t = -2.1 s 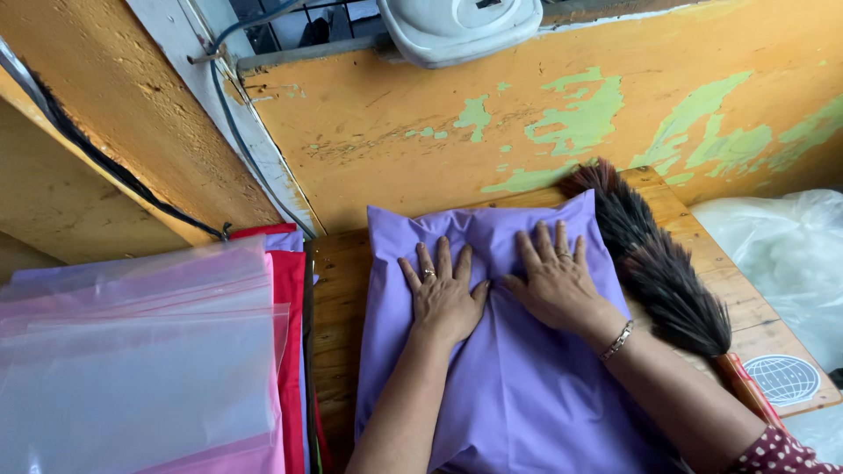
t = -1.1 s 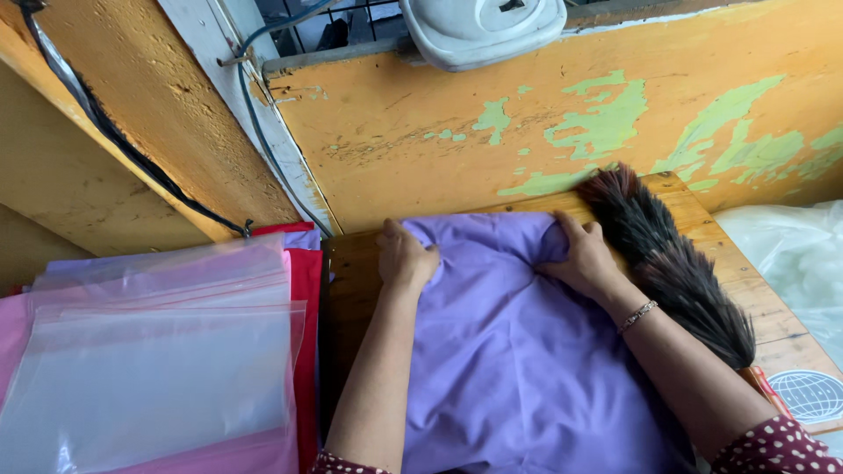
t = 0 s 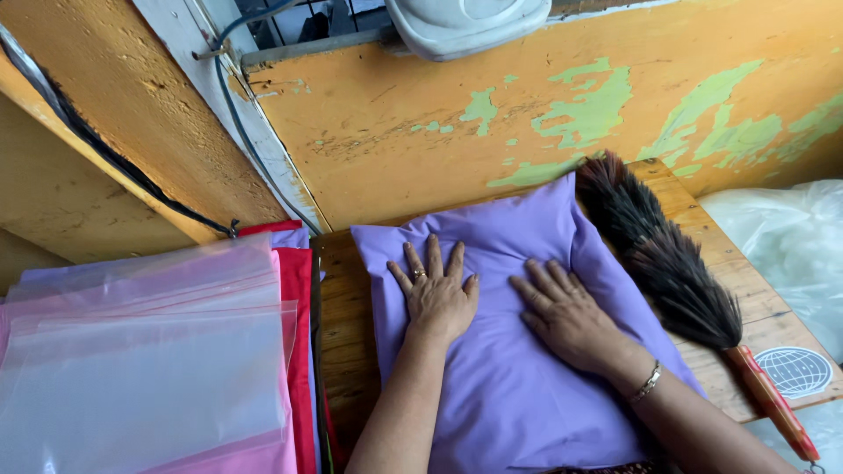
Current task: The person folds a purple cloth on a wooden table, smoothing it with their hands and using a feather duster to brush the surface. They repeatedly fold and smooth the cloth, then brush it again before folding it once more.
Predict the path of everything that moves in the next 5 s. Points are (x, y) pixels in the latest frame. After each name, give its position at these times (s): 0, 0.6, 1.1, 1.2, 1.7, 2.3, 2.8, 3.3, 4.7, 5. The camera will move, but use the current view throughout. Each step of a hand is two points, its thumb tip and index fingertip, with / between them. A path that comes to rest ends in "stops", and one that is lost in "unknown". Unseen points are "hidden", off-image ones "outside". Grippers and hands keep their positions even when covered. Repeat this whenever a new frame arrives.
purple cloth cushion: (511, 332) (517, 328) (510, 332) (506, 333) (502, 317) (513, 311) (513, 306) (525, 318) (536, 295) (533, 295)
left hand: (475, 275)/(457, 243) (473, 280)/(454, 246) (504, 303)/(476, 251) (526, 321)/(498, 265) (522, 329)/(496, 274) (478, 328)/(462, 289) (488, 339)/(485, 319) (514, 378)/(482, 361) (471, 309)/(467, 315) (456, 304)/(464, 306)
right hand: (523, 315)/(511, 277) (569, 327)/(570, 284) (585, 292)/(601, 244) (583, 291)/(584, 274) (574, 243)/(582, 215) (483, 416)/(491, 345) (530, 381)/(520, 329) (565, 356)/(584, 327) (491, 387)/(495, 374) (456, 405)/(452, 330)

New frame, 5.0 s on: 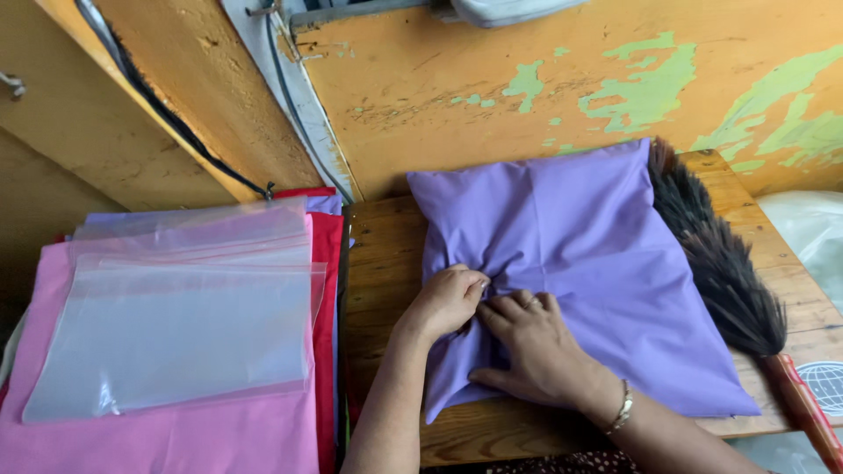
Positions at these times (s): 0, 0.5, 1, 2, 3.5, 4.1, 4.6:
purple cloth cushion: (561, 279) (546, 283) (547, 289) (539, 290) (528, 319) (533, 301) (538, 313)
left hand: (482, 281)/(489, 284) (484, 261)/(483, 258) (498, 280)/(495, 243) (483, 277)/(410, 223) (515, 311)/(506, 262) (500, 294)/(453, 241) (494, 276)/(456, 238)
right hand: (472, 378)/(475, 306) (462, 389)/(470, 382) (497, 365)/(489, 312) (567, 212)/(608, 171) (529, 296)/(535, 255) (546, 268)/(549, 231) (566, 216)/(581, 188)

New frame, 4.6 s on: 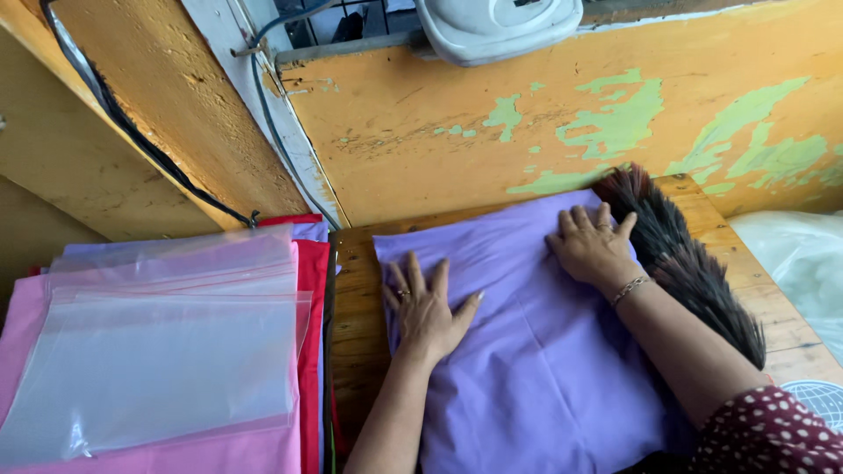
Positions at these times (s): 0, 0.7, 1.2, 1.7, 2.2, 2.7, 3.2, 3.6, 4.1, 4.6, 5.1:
purple cloth cushion: (524, 336) (529, 297) (544, 303) (542, 291) (537, 302) (540, 305) (536, 306) (536, 306) (536, 305) (540, 296) (533, 308)
left hand: (479, 300)/(442, 262) (446, 266)/(403, 224) (495, 319)/(460, 264) (551, 383)/(520, 386) (524, 374)/(508, 369) (540, 388)/(521, 375) (543, 388)/(522, 365) (531, 396)/(518, 350) (503, 316)/(488, 280) (486, 310)/(481, 293) (501, 307)/(475, 252)
right hand: (548, 239)/(563, 211) (558, 247)/(585, 189) (489, 404)/(491, 339) (577, 383)/(564, 347) (555, 386)/(546, 358) (595, 369)/(609, 383) (600, 405)/(605, 404) (579, 387)/(570, 368) (539, 335)/(520, 310) (536, 300)/(537, 271) (512, 326)/(516, 296)

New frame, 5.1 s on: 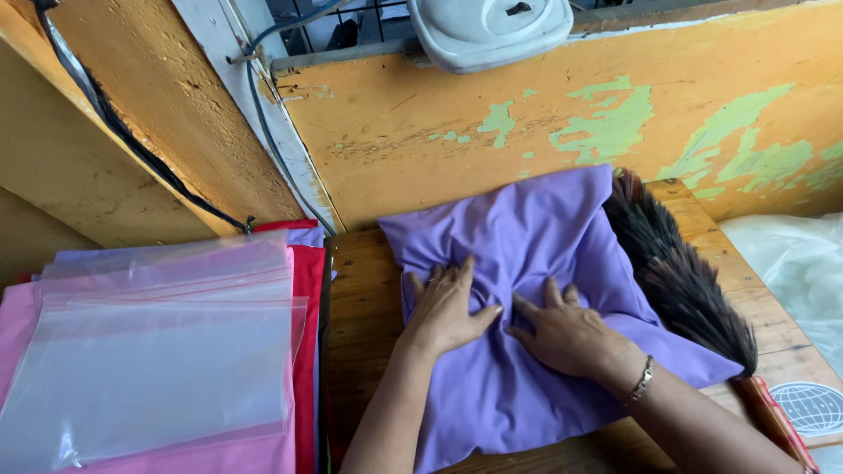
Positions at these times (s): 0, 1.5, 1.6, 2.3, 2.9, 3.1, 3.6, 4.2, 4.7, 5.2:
purple cloth cushion: (529, 311) (530, 323) (533, 327) (528, 326) (523, 323) (537, 321) (536, 326) (535, 323) (526, 324) (521, 328)
black feather duster: (698, 305) (691, 295) (700, 275) (676, 279) (643, 296) (561, 355) (521, 334) (593, 313) (652, 301) (622, 321)
left hand: (497, 310)/(470, 256) (547, 355)/(524, 291) (547, 369)/(516, 287) (542, 325)/(513, 279) (476, 279)/(443, 246) (472, 292)/(423, 247) (500, 285)/(461, 251) (451, 267)/(424, 245) (464, 265)/(452, 246) (499, 305)/(452, 258)
right hand: (509, 329)/(512, 299) (714, 304)/(703, 293) (714, 302)/(710, 272) (692, 304)/(683, 265) (663, 330)/(655, 275) (593, 388)/(562, 341) (546, 349)/(515, 307) (626, 350)/(607, 300) (682, 353)/(674, 303) (658, 349)/(639, 317)

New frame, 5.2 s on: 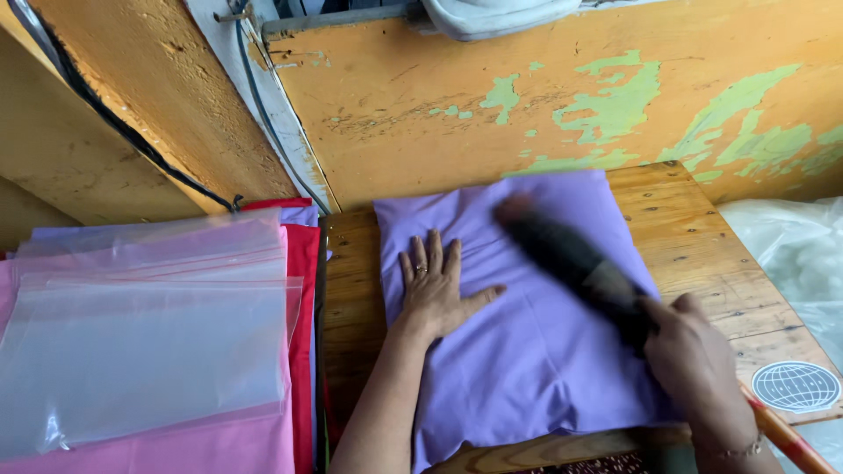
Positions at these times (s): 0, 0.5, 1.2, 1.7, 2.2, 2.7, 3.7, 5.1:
purple cloth cushion: (522, 311) (523, 312) (533, 315) (531, 316) (529, 317) (532, 313) (527, 311) (508, 334)
black feather duster: (624, 305) (626, 272) (609, 301) (722, 264) (707, 264) (709, 286) stops
left hand: (501, 288)/(453, 239) (496, 324)/(442, 237) (427, 245)/(409, 226) (480, 276)/(446, 238) (472, 267)/(427, 230) (441, 255)/(412, 257) (478, 277)/(434, 244) (530, 259)/(521, 250)
right hand: (658, 334)/(639, 303) (650, 286)/(638, 274) (650, 311)/(631, 307) (742, 296)/(725, 258) (720, 294)/(716, 264) (599, 246)/(636, 254) (587, 270)/(600, 264) (529, 355)/(531, 342)

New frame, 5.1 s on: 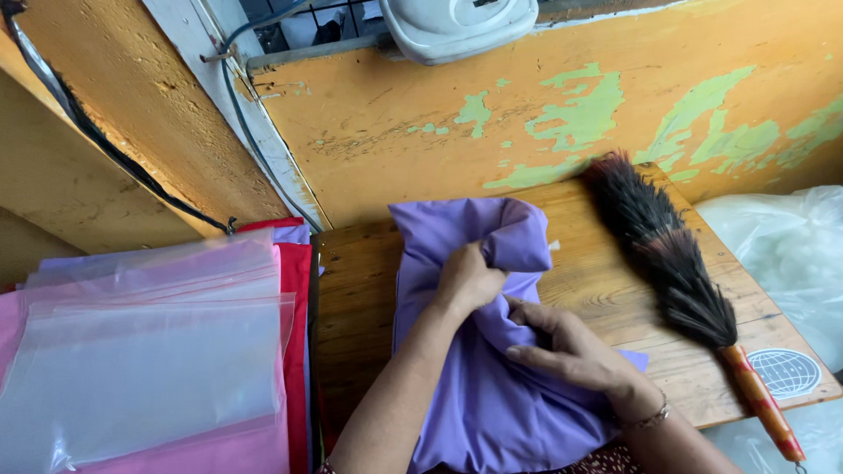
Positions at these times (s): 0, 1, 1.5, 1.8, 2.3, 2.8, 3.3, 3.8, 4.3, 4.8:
purple cloth cushion: (490, 336) (500, 285) (515, 316) (486, 303) (507, 339) (512, 336) (515, 336) (513, 336) (517, 315) (514, 319)
black feather duster: (682, 282) (682, 282) (676, 271) (682, 263) (561, 324) (604, 274) (633, 277) (623, 282) (597, 284) (590, 327)
left hand: (507, 262)/(500, 255) (382, 241)/(396, 231) (411, 271)/(385, 218) (509, 282)/(483, 228) (631, 409)/(599, 351) (541, 354)/(514, 297) (541, 362)/(516, 301) (464, 296)/(462, 292) (419, 270)/(402, 247) (468, 293)/(448, 262)
right hand: (509, 353)/(511, 342) (610, 248)/(604, 226) (664, 281)/(718, 262) (710, 283)/(692, 257) (583, 320)/(545, 307) (616, 286)/(607, 263) (655, 301)/(644, 267) (641, 297)/(633, 272) (620, 311)/(610, 274) (608, 337)/(606, 323)

